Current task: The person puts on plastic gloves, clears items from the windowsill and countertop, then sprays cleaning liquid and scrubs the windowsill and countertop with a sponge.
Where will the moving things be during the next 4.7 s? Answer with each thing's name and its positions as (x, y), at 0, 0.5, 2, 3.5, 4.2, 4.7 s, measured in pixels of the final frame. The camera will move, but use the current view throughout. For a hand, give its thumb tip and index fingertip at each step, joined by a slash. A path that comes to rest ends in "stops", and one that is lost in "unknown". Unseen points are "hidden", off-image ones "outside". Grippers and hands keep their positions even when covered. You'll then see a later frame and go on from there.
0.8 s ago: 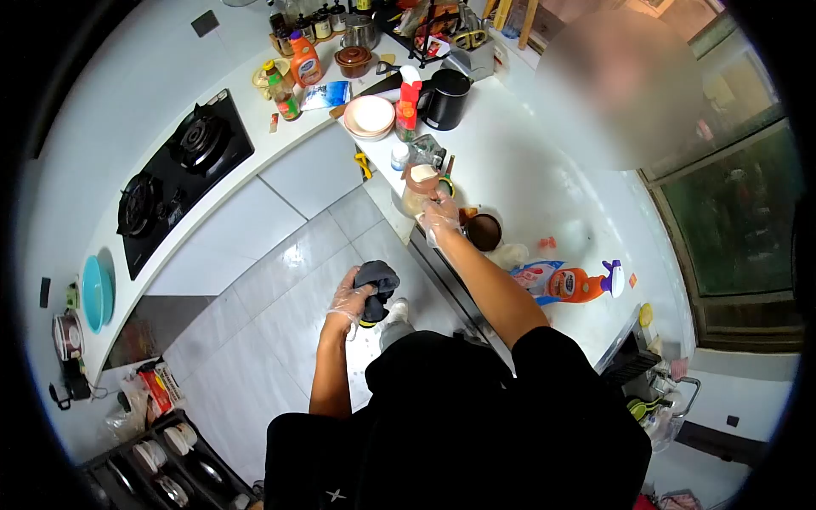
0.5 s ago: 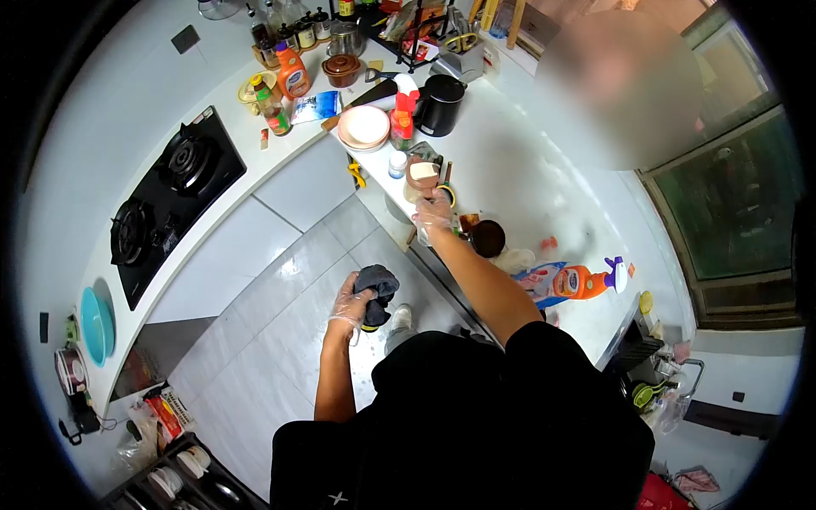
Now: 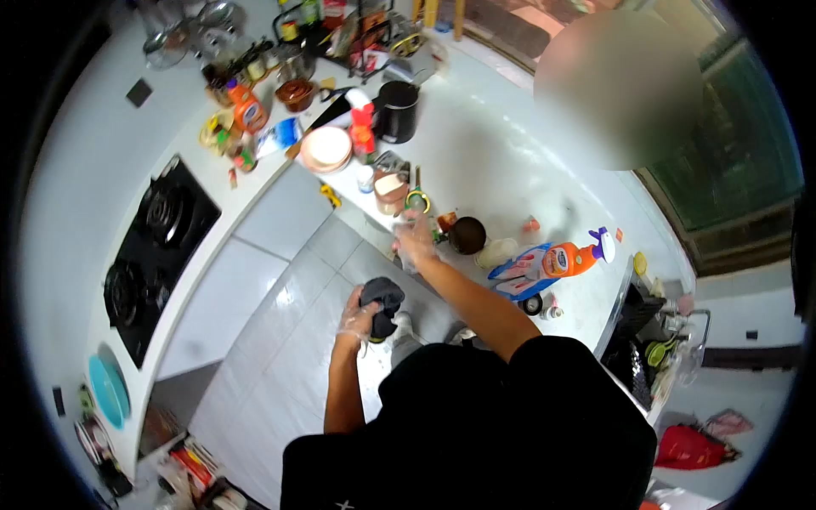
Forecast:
dark gray cleaning cloth: (381, 303) (429, 307) (530, 213) (465, 64) (469, 81) (458, 81)
left hand: (377, 305)/(368, 286) (424, 305)/(423, 291) (521, 222)/(523, 206) (460, 161)/(460, 125) (459, 158)/(462, 125) unknown
right hand: (395, 227)/(405, 216) (438, 294)/(440, 281) (519, 224)/(545, 194) (463, 73)/(462, 64) (460, 80)/(462, 77) (452, 82)/(453, 78)

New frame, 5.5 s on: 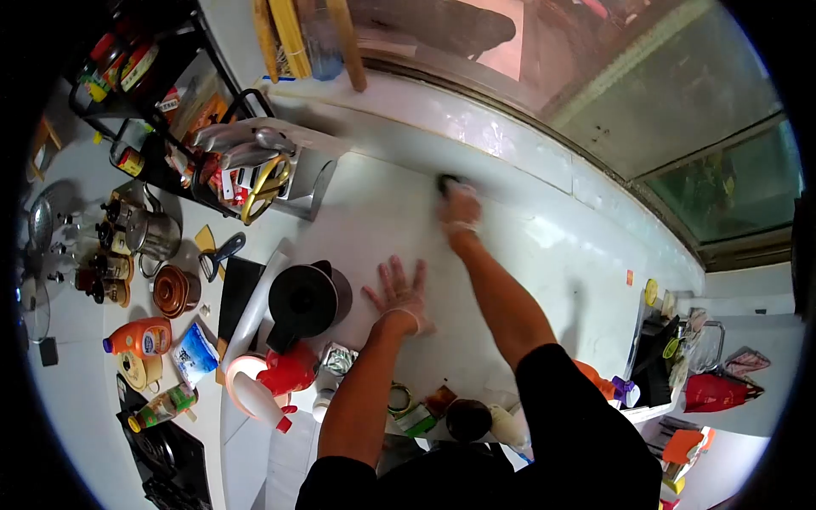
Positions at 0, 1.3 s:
dark gray cleaning cloth: (450, 187) (506, 212)
right hand: (445, 198)/(449, 186) (493, 221)/(494, 207)

